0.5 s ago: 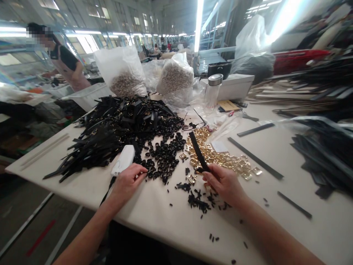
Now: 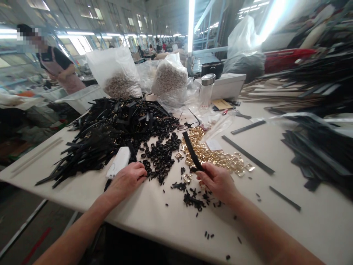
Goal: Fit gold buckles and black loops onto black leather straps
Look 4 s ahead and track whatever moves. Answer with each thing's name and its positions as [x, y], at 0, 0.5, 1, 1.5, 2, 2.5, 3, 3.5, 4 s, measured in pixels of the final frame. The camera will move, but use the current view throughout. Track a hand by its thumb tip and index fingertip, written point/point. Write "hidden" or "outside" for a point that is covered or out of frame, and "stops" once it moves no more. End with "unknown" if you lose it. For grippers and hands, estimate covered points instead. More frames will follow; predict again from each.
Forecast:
black leather strap with buckle: [192, 152] [199, 150] [191, 152] [189, 156] [192, 158] [193, 155] [192, 154] [185, 161] [183, 160]
small black loop: [146, 174] [193, 163] [196, 166] [197, 171] [196, 171] [198, 170] [197, 166] [196, 171] [194, 168]
left hand: [144, 177]/[146, 180] [191, 162]/[187, 167] [195, 166]/[190, 167] [196, 175]/[194, 171] [194, 171]/[189, 170] [196, 173]/[197, 171] [193, 164]/[190, 161] [196, 176]/[195, 164] [190, 164]/[191, 163]
right hand: [198, 171]/[199, 174] [201, 167]/[202, 171] [199, 170]/[200, 175] [197, 175]/[199, 180] [196, 176]/[199, 181] [196, 177]/[197, 178] [200, 172]/[200, 176] [200, 177]/[198, 182] [199, 174]/[199, 179]

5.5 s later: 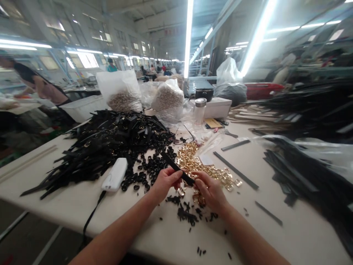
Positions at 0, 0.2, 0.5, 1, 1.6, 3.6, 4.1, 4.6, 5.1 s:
black leather strap with buckle: [179, 170] [152, 151] [103, 143] hidden hidden hidden hidden hidden hidden
black leather strap: [236, 170] [236, 170] [236, 170] [236, 170] [239, 173] hidden [188, 181] [183, 163] [195, 164]
left hand: [185, 172]/[186, 172] [150, 149]/[154, 149] [97, 139]/[100, 139] [89, 146]/[88, 143] [183, 178]/[184, 169] unknown
right hand: [200, 181]/[195, 176] [204, 178]/[202, 174] unknown

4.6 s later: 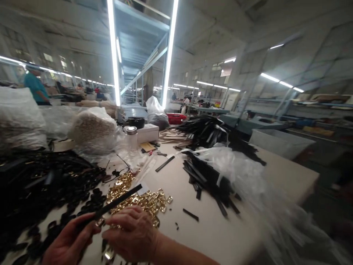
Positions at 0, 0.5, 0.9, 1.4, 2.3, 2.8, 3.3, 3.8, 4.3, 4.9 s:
black leather strap: [110, 206] [126, 201] [136, 211] [122, 238] [131, 226] [129, 225] [120, 232] [130, 222] [130, 221] [115, 225]
left hand: [101, 220]/[98, 214] [107, 233]/[108, 224] [115, 241]/[119, 233] [92, 223]/[95, 213] [105, 224]/[107, 212] [113, 232]/[118, 228] [117, 231]/[118, 235] [105, 233]/[109, 231] [105, 238]/[109, 237] [108, 238]/[106, 241]
right hand: [114, 244]/[109, 237] [130, 210]/[123, 205] [131, 205]/[126, 205] [114, 245]/[106, 262] [117, 233]/[117, 228] [120, 232]/[121, 236] [120, 233]/[118, 237] [122, 226]/[125, 228] [120, 227]/[118, 228] [130, 207]/[130, 194]

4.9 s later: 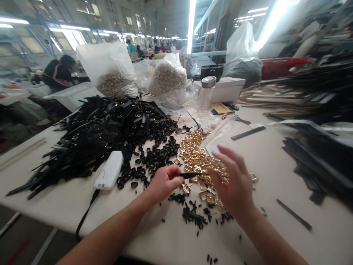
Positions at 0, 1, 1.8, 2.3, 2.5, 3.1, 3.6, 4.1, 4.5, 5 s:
black leather strap: [193, 175] [210, 183] [213, 182] [216, 178] [214, 182] [233, 178] [236, 175] [236, 174] [230, 173] [223, 177]
left hand: [183, 180]/[182, 181] [187, 177]/[182, 180] [189, 178]/[185, 180] [189, 175]/[183, 178] [190, 177]/[184, 180] [177, 164]/[175, 165] [196, 166]/[197, 156] [196, 171]/[196, 173] [189, 170]/[188, 171] [190, 165]/[186, 169]
right hand: [208, 166]/[211, 153] [191, 181]/[191, 177] [196, 177]/[194, 175] [195, 178]/[194, 173] [196, 177]/[197, 179] [213, 165]/[212, 168] [216, 162]/[214, 162] [213, 164]/[215, 165] [210, 162]/[211, 163] [202, 166]/[202, 169]

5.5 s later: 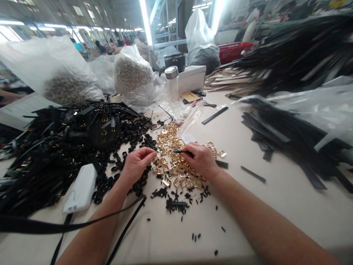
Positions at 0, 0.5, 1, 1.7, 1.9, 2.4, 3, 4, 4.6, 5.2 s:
black leather strap: [201, 158] [201, 158] [201, 160] [194, 162] [194, 163] [193, 166] [189, 162] [197, 155] stops
small black loop: hidden [155, 145] [161, 161] [168, 163] [170, 164] [174, 166] [169, 162] [177, 152] [178, 152] [179, 150]
left hand: [157, 155]/[156, 157] [154, 149]/[156, 149] [162, 160]/[158, 158] [167, 162]/[169, 164] [170, 163]/[171, 166] [172, 166]/[169, 168] [166, 162]/[163, 162] [141, 161]/[140, 162] [165, 162]/[166, 161] [165, 155]/[164, 155]
right hand: [182, 152]/[183, 154] [182, 152]/[183, 154] [180, 153]/[180, 156] [173, 163]/[178, 169] [172, 165]/[176, 168] [167, 173]/[169, 164] [172, 166]/[171, 161] [184, 153]/[184, 157] [184, 152]/[185, 155] [184, 152]/[185, 154]

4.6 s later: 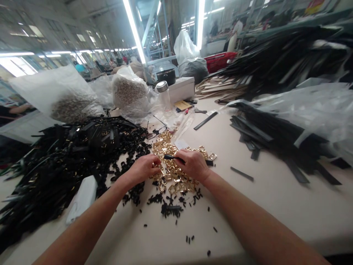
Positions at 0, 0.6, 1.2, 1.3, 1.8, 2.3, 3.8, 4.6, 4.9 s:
black leather strap: [189, 160] [190, 160] [189, 159] [189, 159] [185, 163] [184, 163] [176, 166] stops
small black loop: [170, 158] [171, 156] [171, 156] [171, 156] [167, 161] [167, 160] [166, 165] hidden hidden
gold buckle: [158, 166] [158, 160] [161, 157] [161, 157] [158, 158] [159, 159] [159, 165] [164, 167] [166, 167]
left hand: [159, 169]/[160, 167] [159, 162]/[158, 161] [162, 157]/[161, 158] [161, 156]/[160, 157] [157, 154]/[156, 155] [161, 161]/[157, 155] [159, 164]/[158, 159] [165, 168]/[161, 161] [168, 168]/[162, 167]
right hand: [175, 158]/[177, 160] [176, 157]/[177, 159] [176, 157]/[177, 159] [175, 158]/[176, 159] [172, 163]/[173, 165] [170, 162]/[170, 163] [172, 168]/[169, 168] [166, 169]/[170, 174] [166, 170]/[172, 175]

